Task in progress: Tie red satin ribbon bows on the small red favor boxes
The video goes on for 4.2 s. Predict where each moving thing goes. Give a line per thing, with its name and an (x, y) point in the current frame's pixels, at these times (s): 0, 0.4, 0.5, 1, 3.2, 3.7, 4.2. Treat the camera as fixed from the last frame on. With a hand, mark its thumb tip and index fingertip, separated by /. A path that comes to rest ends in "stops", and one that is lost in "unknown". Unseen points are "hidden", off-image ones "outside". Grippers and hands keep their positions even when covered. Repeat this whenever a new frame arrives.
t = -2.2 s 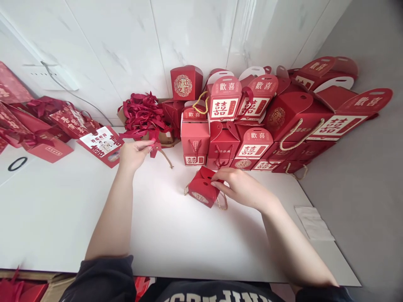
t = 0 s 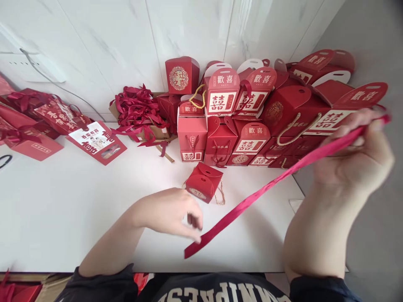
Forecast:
small red favor box with gold rope handle: (203, 183) (211, 179) (207, 181) (198, 186) stops
red satin ribbon: (277, 180) (291, 177) (266, 190) (249, 187) (233, 181) (234, 181) (221, 178)
left hand: (203, 235)/(201, 233) (212, 192)/(205, 175) (204, 194)/(204, 177) (192, 185)/(202, 174) (184, 168)/(190, 166) (186, 169)/(192, 167) (191, 172)/(196, 172)
right hand: (380, 123)/(372, 120) (297, 156)/(298, 155) (264, 164)/(265, 165) (223, 172)/(224, 173) unknown

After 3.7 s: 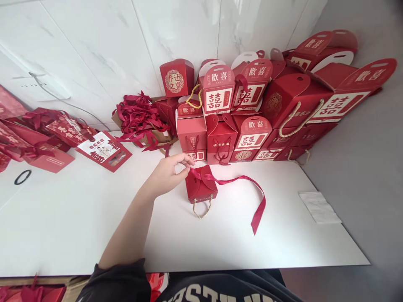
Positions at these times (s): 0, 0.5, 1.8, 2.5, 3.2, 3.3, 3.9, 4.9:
small red favor box with gold rope handle: (201, 185) (201, 185) (196, 188) (195, 184) (195, 184) (195, 184) (191, 186) (192, 193)
red satin ribbon: (237, 178) (223, 176) (234, 177) (203, 178) (194, 178) (194, 178) (201, 172) (193, 160)
left hand: (188, 169)/(194, 167) (193, 172)/(197, 172) (187, 174)/(185, 173) (160, 169)/(158, 168) (176, 180)/(170, 185) (172, 179)/(165, 185) (158, 175)/(159, 183) (192, 156)/(196, 161)

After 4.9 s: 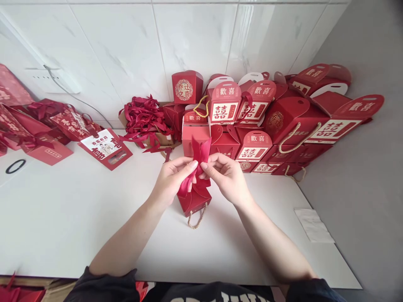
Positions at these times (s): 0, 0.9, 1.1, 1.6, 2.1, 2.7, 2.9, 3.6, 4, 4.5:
small red favor box with gold rope handle: (195, 198) (195, 198) (195, 198) (195, 198) (195, 197) (207, 197) (209, 197) (208, 200) stops
red satin ribbon: (198, 166) (193, 173) (195, 176) (197, 179) (213, 173) (232, 164) (202, 168) (204, 160) (199, 161) (205, 181)
left hand: (198, 162)/(200, 167) (195, 163)/(197, 162) (199, 167)/(202, 166) (202, 170)/(204, 172) (193, 205)/(208, 176) (209, 201)/(207, 191) (211, 201)/(209, 191) (208, 200)/(211, 195) (210, 198)/(212, 197) (211, 198)/(211, 197)
right hand: (202, 165)/(203, 167) (200, 166)/(200, 166) (212, 157)/(208, 163) (216, 155)/(212, 164) (227, 160)/(228, 165) (248, 150)/(249, 159) (203, 154)/(206, 161) (203, 132)/(208, 142) (207, 150)/(204, 153) (208, 188)/(210, 188)

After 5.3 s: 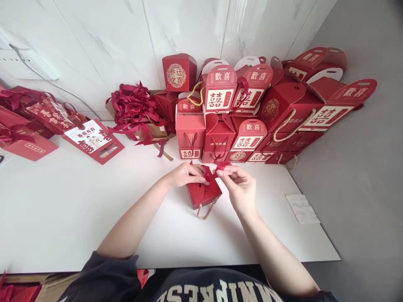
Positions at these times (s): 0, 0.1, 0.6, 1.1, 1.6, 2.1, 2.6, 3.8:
red satin ribbon: (215, 172) (211, 176) (188, 189) (192, 187) (202, 178) (217, 200) (206, 193) (209, 190)
left hand: (206, 182)/(209, 185) (205, 179)/(205, 185) (204, 187)/(197, 190) (203, 188)/(201, 190) (203, 189)/(200, 190) (201, 188)/(205, 186) stops
right hand: (218, 173)/(220, 173) (209, 183)/(210, 183) (174, 209)/(176, 212) (206, 176)/(206, 180) (204, 169)/(204, 174) (230, 230)/(225, 228) (207, 185)/(208, 192) (211, 186)/(201, 181)

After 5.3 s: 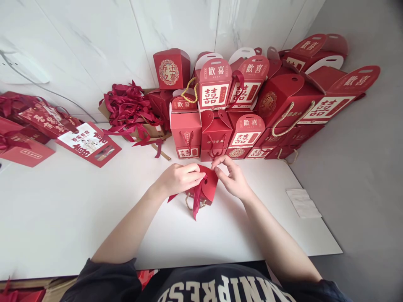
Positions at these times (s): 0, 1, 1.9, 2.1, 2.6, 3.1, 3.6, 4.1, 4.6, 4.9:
red satin ribbon: (198, 193) (200, 188) (221, 178) (217, 180) (217, 179) (208, 177) (204, 179) (203, 182) (209, 182) (208, 182)
left hand: (201, 176)/(204, 176) (202, 177)/(205, 177) (200, 176)/(203, 176) (200, 176)/(204, 176) (204, 175)/(207, 176) (201, 178)/(203, 170) (194, 179)/(186, 182) (191, 188)/(183, 189) (193, 198)/(195, 200) (198, 187)/(200, 188)
right hand: (215, 170)/(211, 168) (211, 179)/(207, 173) (244, 183)/(238, 166) (233, 171)/(230, 174) (224, 169)/(222, 188) (219, 174)/(224, 180) (226, 181)/(230, 186) (218, 180)/(226, 188) (219, 180)/(225, 187) (220, 180)/(221, 187)

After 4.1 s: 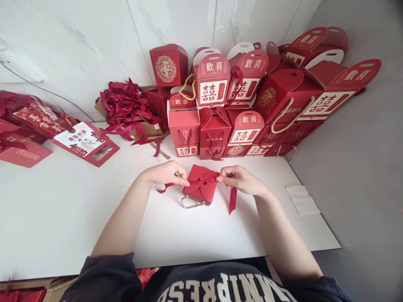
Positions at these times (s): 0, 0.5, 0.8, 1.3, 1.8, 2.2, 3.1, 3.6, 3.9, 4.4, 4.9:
left hand: (190, 186)/(181, 188) (192, 196)/(194, 198) (197, 185)/(199, 186) (187, 188)/(189, 190) (183, 185)/(178, 190) (188, 187)/(189, 188) (202, 184)/(203, 180) (203, 182)/(202, 182) (204, 183)/(200, 178) (202, 183)/(196, 180) (202, 182)/(197, 181)
right hand: (217, 178)/(225, 185) (218, 178)/(224, 185) (219, 178)/(220, 185) (222, 185)/(217, 189) (218, 178)/(224, 185) (218, 178)/(223, 184) (210, 184)/(200, 185) (207, 176)/(206, 178) (207, 177)/(207, 179) (205, 174)/(205, 177) (204, 177)/(205, 177)

